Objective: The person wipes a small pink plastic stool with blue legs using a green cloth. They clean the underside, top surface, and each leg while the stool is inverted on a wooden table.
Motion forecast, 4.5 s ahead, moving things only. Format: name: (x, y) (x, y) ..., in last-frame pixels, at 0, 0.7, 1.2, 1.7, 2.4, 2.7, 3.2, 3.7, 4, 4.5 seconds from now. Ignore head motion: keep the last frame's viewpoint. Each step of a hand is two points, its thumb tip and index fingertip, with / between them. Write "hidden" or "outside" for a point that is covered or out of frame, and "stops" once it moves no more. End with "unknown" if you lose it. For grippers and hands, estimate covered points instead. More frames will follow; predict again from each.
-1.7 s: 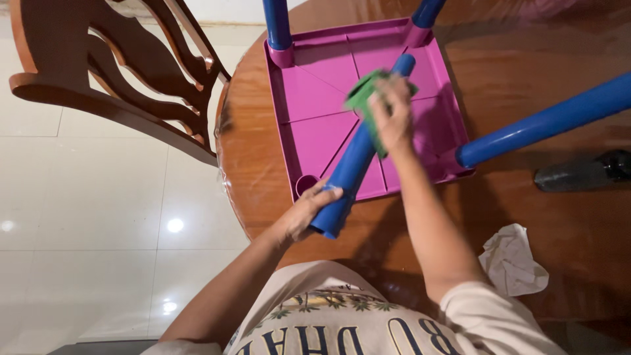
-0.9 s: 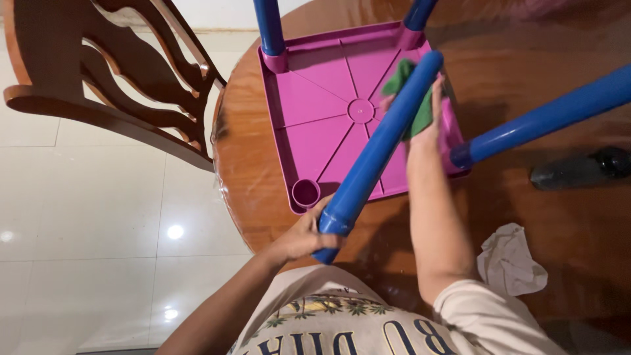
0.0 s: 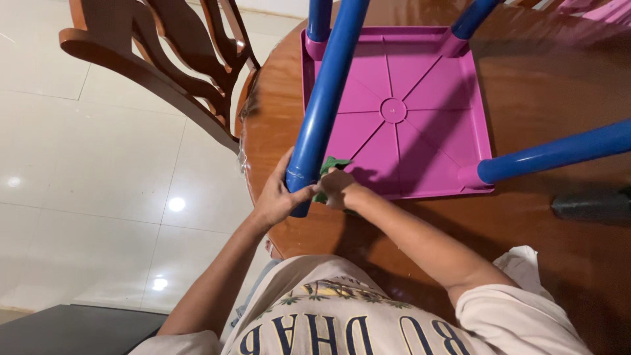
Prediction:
green cloth: (328, 173) (321, 192) (321, 181) (324, 188) (369, 176) (361, 186) (368, 204) (360, 169) (462, 77) (372, 158)
blue plastic stool leg: (327, 94) (304, 92) (307, 93) (305, 96) (261, 103) (267, 92) (289, 106) (383, 100) (404, 149) (391, 111)
left hand: (316, 191)/(299, 146) (304, 189)/(287, 150) (304, 193)/(285, 153) (296, 183)/(285, 153) (304, 192)/(294, 168) (319, 179)/(298, 148) (311, 166)/(297, 135) (354, 172)/(351, 147) (362, 194)/(374, 183) (357, 180)/(345, 141)
right hand: (323, 201)/(323, 196) (337, 196)/(325, 197) (328, 197)/(331, 185) (337, 202)/(334, 181) (364, 185)/(371, 172) (357, 210)/(348, 193) (378, 199)/(367, 186) (355, 152)/(378, 116) (449, 64)/(467, 46) (363, 136)/(403, 106)

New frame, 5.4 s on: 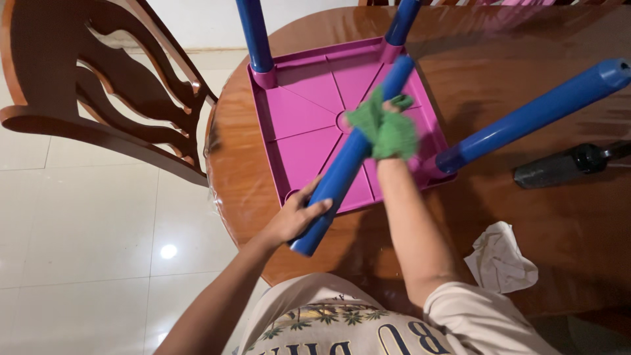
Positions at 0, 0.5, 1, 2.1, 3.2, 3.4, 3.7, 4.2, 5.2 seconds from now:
green cloth: (386, 128) (346, 181) (326, 204) (345, 180) (323, 211) (325, 202) (337, 201) (320, 205) (315, 215)
blue plastic stool leg: (352, 156) (331, 114) (225, 127) (234, 138) (217, 137) (214, 127) (203, 118) (229, 133) (239, 124)
left hand: (331, 203)/(325, 176) (300, 161)/(303, 137) (224, 99)/(215, 98) (283, 134)/(257, 121) (220, 112)/(218, 114) (234, 123)/(229, 114) (268, 140)/(261, 126) (268, 138)/(268, 139) (281, 138)/(278, 137)
right hand: (380, 101)/(371, 100) (332, 163)/(329, 141) (306, 211)/(304, 162) (349, 156)/(335, 160) (320, 198)/(313, 187) (321, 187)/(317, 182) (323, 180)/(317, 174) (314, 198)/(313, 194) (315, 189)/(308, 177)

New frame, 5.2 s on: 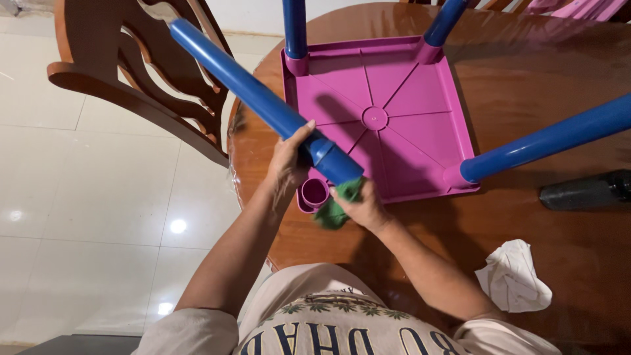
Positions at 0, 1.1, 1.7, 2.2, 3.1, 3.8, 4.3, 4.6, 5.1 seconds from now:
green cloth: (337, 205) (338, 203) (374, 201) (356, 184) (378, 198) (430, 131) (359, 173) (384, 162) (352, 179)
blue plastic stool leg: (271, 106) (253, 110) (237, 98) (267, 88) (348, 98) (371, 169) (345, 173) (339, 177) (359, 166)
left hand: (311, 125)/(308, 124) (315, 146)/(314, 136) (315, 138)/(308, 132) (350, 160)/(341, 152) (364, 190)/(358, 166) (327, 226)/(323, 191) (312, 210)/(317, 175) (295, 210)/(305, 173) (311, 209)/(317, 173)
right hand: (341, 180)/(333, 167) (336, 182)/(337, 173) (366, 194)/(372, 197) (345, 195)/(355, 161) (386, 164)/(370, 157) (421, 107)/(441, 101) (332, 179)/(342, 171) (367, 169)/(377, 151) (332, 189)/(342, 163)

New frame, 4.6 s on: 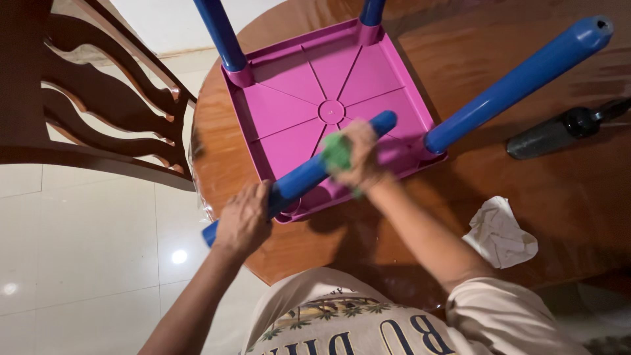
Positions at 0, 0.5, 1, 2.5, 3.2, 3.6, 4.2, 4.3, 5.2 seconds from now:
green cloth: (337, 155) (302, 180) (407, 63) (356, 182) (340, 181) (329, 145) (284, 191) (277, 187) (214, 189)
blue plastic stool leg: (301, 178) (317, 163) (332, 142) (288, 139) (272, 145) (270, 147) (236, 154) (231, 155) (229, 147)
pink plastic stool with blue legs: (331, 111) (331, 111) (331, 111) (331, 111) (331, 111) (325, 113) (320, 123) (317, 122) (304, 124)
left hand: (265, 221)/(266, 183) (280, 217)/(277, 179) (287, 222)/(277, 181) (297, 203)/(285, 167) (289, 190)/(263, 150) (287, 175)/(279, 144) (265, 176)/(236, 127) (260, 174)/(239, 123) (261, 141)/(240, 126)
right hand: (327, 164)/(333, 144) (293, 192)/(296, 165) (410, 39)/(395, 37) (280, 203)/(280, 184) (336, 193)/(337, 158) (340, 120)/(332, 115) (277, 177)/(269, 172) (271, 169)/(264, 162) (244, 185)/(252, 150)

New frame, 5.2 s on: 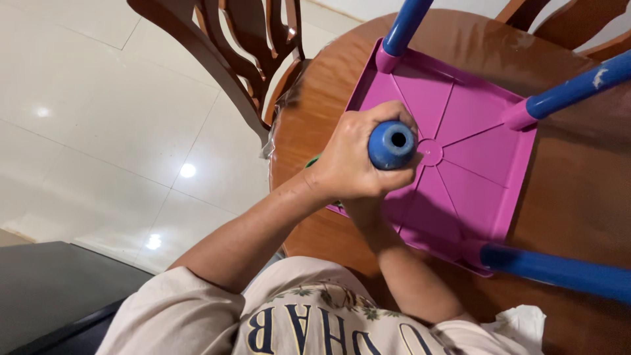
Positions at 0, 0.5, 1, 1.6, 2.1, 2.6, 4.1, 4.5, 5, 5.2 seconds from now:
green cloth: (314, 163) (334, 169) (333, 169) (356, 199) (424, 224) (372, 225) (429, 267) (422, 242) (414, 209) (402, 234)
blue plastic stool leg: (385, 150) (366, 155) (350, 163) (352, 164) (353, 172) (395, 179) (382, 61) stops
blue plastic stool leg: (559, 273) (559, 273) (559, 273) (559, 273) (559, 273) (559, 273) (581, 237) (465, 252) (417, 248) (416, 222)
pink plastic stool with blue legs: (429, 152) (428, 150) (426, 148) (419, 155) (421, 155) (449, 151) (446, 132) (433, 139) (407, 135) (420, 135)
left hand: (420, 164)/(408, 138) (317, 195)/(316, 155) (338, 213)/(325, 170) (343, 193)/(342, 126) (374, 174)/(366, 154) (370, 177)/(359, 172) (537, 262)/(530, 214) (433, 272)/(453, 247) (390, 267)/(404, 254) (385, 249)/(399, 236)
right hand: (334, 170)/(362, 145) (333, 167)/(353, 153) (341, 177)/(362, 150) (355, 179)/(356, 167) (441, 220)/(432, 208) (370, 232)/(366, 220) (443, 279)/(433, 260) (410, 253)/(411, 234) (410, 237)/(410, 214) (404, 238)/(412, 217)

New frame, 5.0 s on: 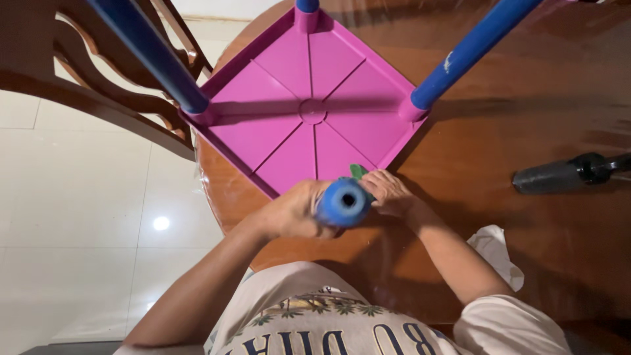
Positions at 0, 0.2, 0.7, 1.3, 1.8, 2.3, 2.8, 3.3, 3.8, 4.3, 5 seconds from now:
green cloth: (361, 177) (358, 205) (320, 202) (308, 186) (315, 171) (316, 186) (312, 174) (297, 203) (314, 187) (291, 186) (340, 134)
blue plastic stool leg: (338, 205) (331, 183) (286, 143) (199, 114) (230, 122) (215, 111) (186, 109) (232, 144) (256, 172) stops
pink plastic stool with blue legs: (313, 110) (326, 107) (341, 108) stops
left hand: (333, 234)/(342, 218) (326, 220)/(334, 203) (313, 159)/(298, 140) (266, 127)/(254, 118) (239, 91)/(242, 99) (247, 101)/(246, 106) (217, 85)/(212, 78) (259, 153)/(257, 130) (280, 164)/(268, 151) (279, 167)/(270, 152) (279, 169)/(270, 155)
right hand: (368, 204)/(359, 184) (363, 207)/(362, 186) (324, 214)/(322, 189) (296, 209)/(312, 160) (309, 184)/(301, 167) (313, 210)/(319, 157) (302, 193)/(308, 154) (303, 204)/(300, 194) (320, 181)/(309, 165) (307, 194)/(297, 175) (341, 156)/(333, 139)

